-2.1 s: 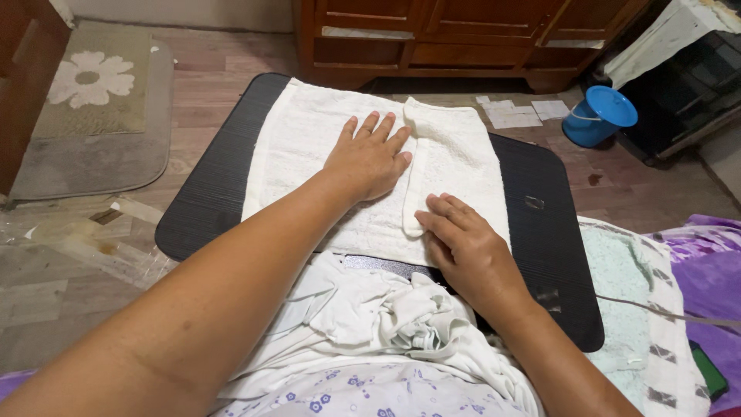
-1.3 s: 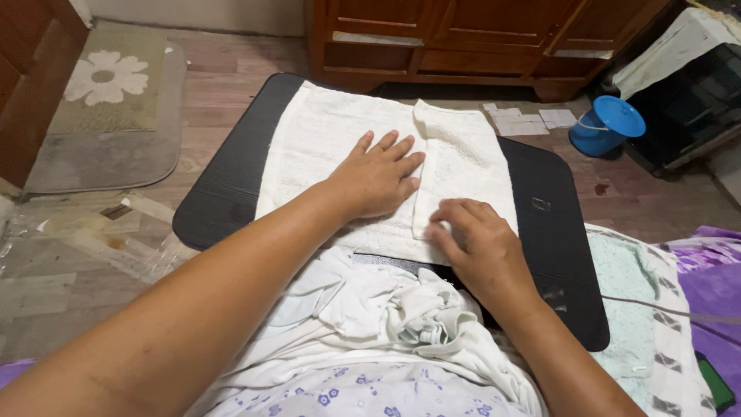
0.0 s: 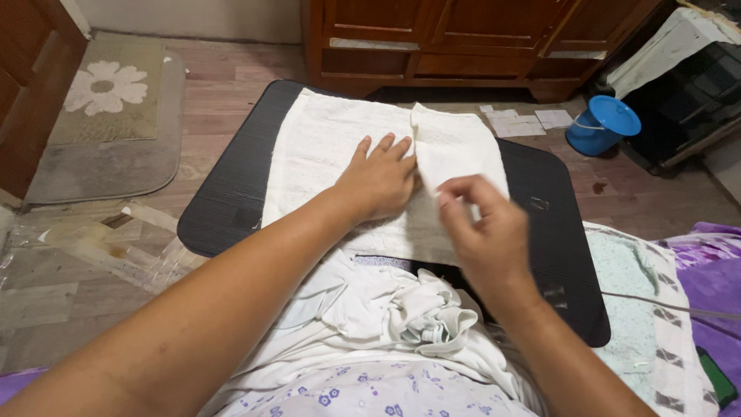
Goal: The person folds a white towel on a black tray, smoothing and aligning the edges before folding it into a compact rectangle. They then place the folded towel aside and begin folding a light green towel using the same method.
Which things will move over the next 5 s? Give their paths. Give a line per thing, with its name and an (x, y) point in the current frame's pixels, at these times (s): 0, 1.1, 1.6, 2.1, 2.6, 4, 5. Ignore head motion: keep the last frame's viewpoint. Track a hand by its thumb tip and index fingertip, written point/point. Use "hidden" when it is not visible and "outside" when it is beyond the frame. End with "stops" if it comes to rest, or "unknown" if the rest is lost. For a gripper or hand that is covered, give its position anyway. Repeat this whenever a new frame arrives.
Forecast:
white towel: (389, 176) (384, 175) (386, 173) (398, 168) (394, 179) (413, 182) (403, 186)
left hand: (420, 173)/(418, 157) (400, 158)/(401, 120) (397, 155)/(412, 140) (416, 130)/(428, 106) (412, 142)/(430, 123) (428, 112)/(424, 108) (449, 136)/(447, 106)
right hand: (445, 201)/(442, 201) (427, 241)/(418, 227) (460, 246)/(453, 241) (487, 179)/(478, 167) (452, 190)/(471, 165) (464, 179)/(494, 151) (450, 166)/(478, 143)

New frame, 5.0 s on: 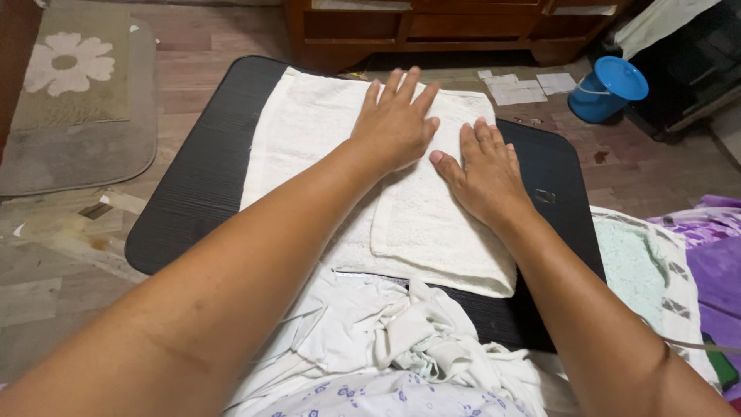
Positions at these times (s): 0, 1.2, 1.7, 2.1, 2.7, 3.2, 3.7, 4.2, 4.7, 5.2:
white towel: (382, 176) (369, 173) stops
left hand: (430, 120)/(428, 84) (389, 144)/(383, 115) (387, 146)/(379, 113) (387, 146)/(378, 112) (418, 157)/(416, 121) (416, 157)/(416, 121) (414, 154)/(415, 120) (417, 155)/(412, 115) (401, 146)/(397, 103) (358, 134)/(354, 91)
right hand: (431, 154)/(462, 125) (375, 251)/(377, 230) (379, 272)/(373, 252) (369, 283)/(367, 260) (421, 156)/(437, 126) (434, 145)/(449, 121) (440, 147)/(456, 122) (431, 133)/(445, 107) (416, 135)/(412, 110) (391, 135)/(395, 110)

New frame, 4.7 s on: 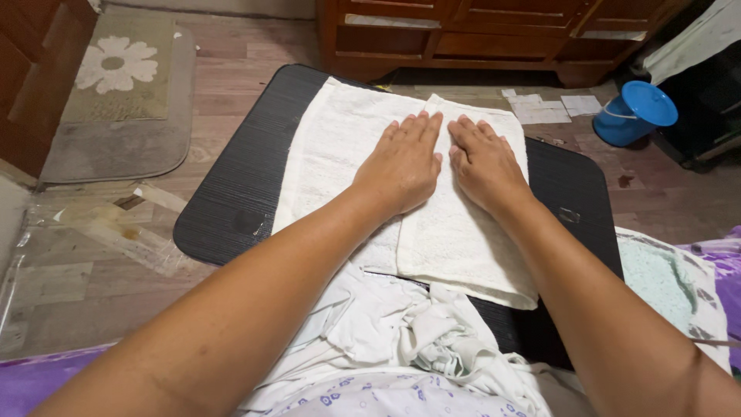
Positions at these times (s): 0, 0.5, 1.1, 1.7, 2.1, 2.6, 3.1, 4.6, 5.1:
white towel: (408, 183) (404, 183) (402, 177) (407, 178) (446, 193) (455, 192) (465, 196) (440, 188) (438, 182)
left hand: (437, 155)/(435, 115) (395, 142)/(394, 101) (315, 126)/(288, 106) (332, 117)/(331, 91) (447, 107)/(426, 80) (406, 139)/(419, 131) (448, 194)/(443, 155) (459, 202)/(454, 190) (458, 264)/(459, 243)
right hand: (451, 146)/(448, 122) (429, 145)/(432, 121) (401, 167)/(412, 140) (417, 149)/(417, 137) (454, 121)/(428, 124) (487, 145)/(490, 112) (494, 164)/(485, 147) (484, 177)/(479, 160) (481, 183)/(480, 166)

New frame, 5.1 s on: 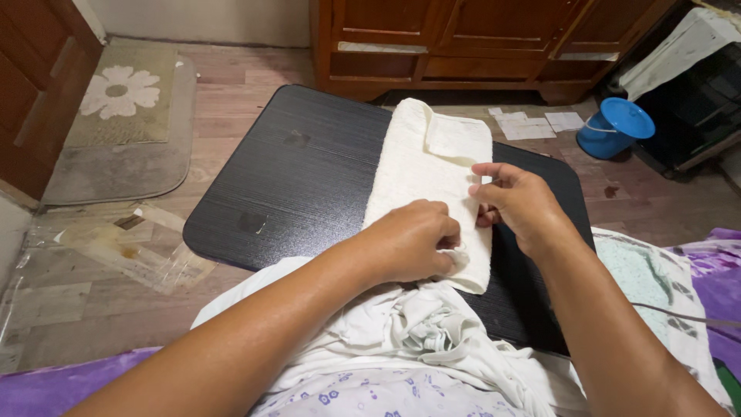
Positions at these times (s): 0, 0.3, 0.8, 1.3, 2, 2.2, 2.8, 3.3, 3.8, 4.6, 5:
white towel: (433, 190) (437, 192) (441, 193) (448, 196) (442, 198) (443, 199) (447, 200) (448, 203) (447, 202) (441, 193) (443, 194)
left hand: (453, 264)/(453, 246) (469, 236)/(460, 230) (477, 279)/(481, 275) (448, 191)/(438, 160) (449, 217)/(429, 169) (449, 219)/(429, 170) (450, 220)/(424, 167) (450, 224)/(426, 168) (460, 212)/(439, 165) (493, 265)/(467, 199) (496, 264)/(485, 219)
right hand: (473, 191)/(472, 176) (473, 196)/(468, 178) (491, 192)/(483, 177) (493, 177)/(493, 166) (478, 146)/(481, 152) (478, 140)/(483, 146) (496, 150)/(509, 136) (495, 154)/(493, 150) (481, 149)/(482, 136) (460, 161)/(467, 139) (461, 160)/(466, 139)

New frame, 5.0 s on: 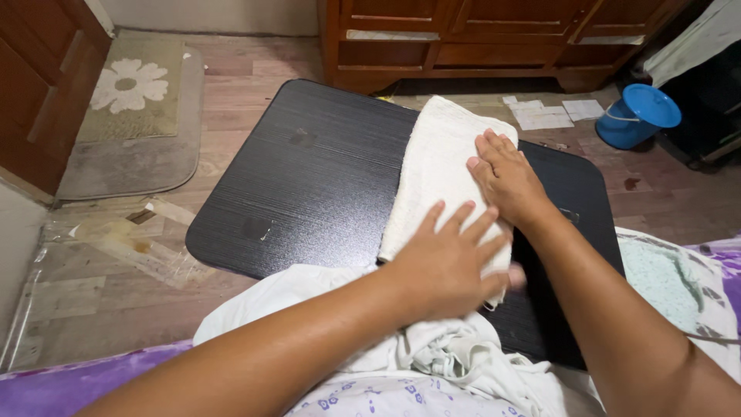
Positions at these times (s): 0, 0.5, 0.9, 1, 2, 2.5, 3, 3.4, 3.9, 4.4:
left hand: (509, 276)/(498, 225) (421, 193)/(401, 166) (403, 194)/(395, 179) (405, 196)/(397, 165) (466, 158)/(456, 127) (460, 145)/(449, 118) (458, 151)/(452, 121) (428, 222)/(437, 192) (391, 279)/(407, 242) (402, 269)/(409, 249)
right hand: (471, 159)/(477, 136) (431, 162)/(436, 136) (429, 163)/(433, 140) (429, 164)/(433, 140) (467, 162)/(476, 140) (467, 170)/(477, 145) (482, 161)/(497, 131) (449, 228)/(446, 195) (423, 277)/(423, 255) (438, 277)/(438, 254)

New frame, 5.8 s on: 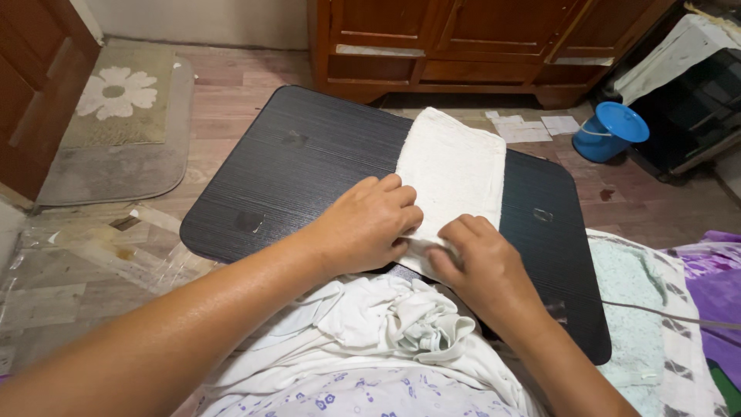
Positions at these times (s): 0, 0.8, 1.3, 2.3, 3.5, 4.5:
white towel: (449, 195) (451, 193) (448, 195) (454, 193) (446, 190) (443, 209)
left hand: (407, 246)/(406, 233) (394, 240)/(409, 233) (398, 242)/(408, 227) (395, 244)/(417, 248) (383, 254)/(382, 244) (444, 214)/(429, 172)
right hand: (432, 255)/(442, 241) (467, 269)/(472, 251) (468, 264)/(465, 249) (453, 285)/(470, 266) (476, 272)/(477, 253) (455, 195)/(455, 178)

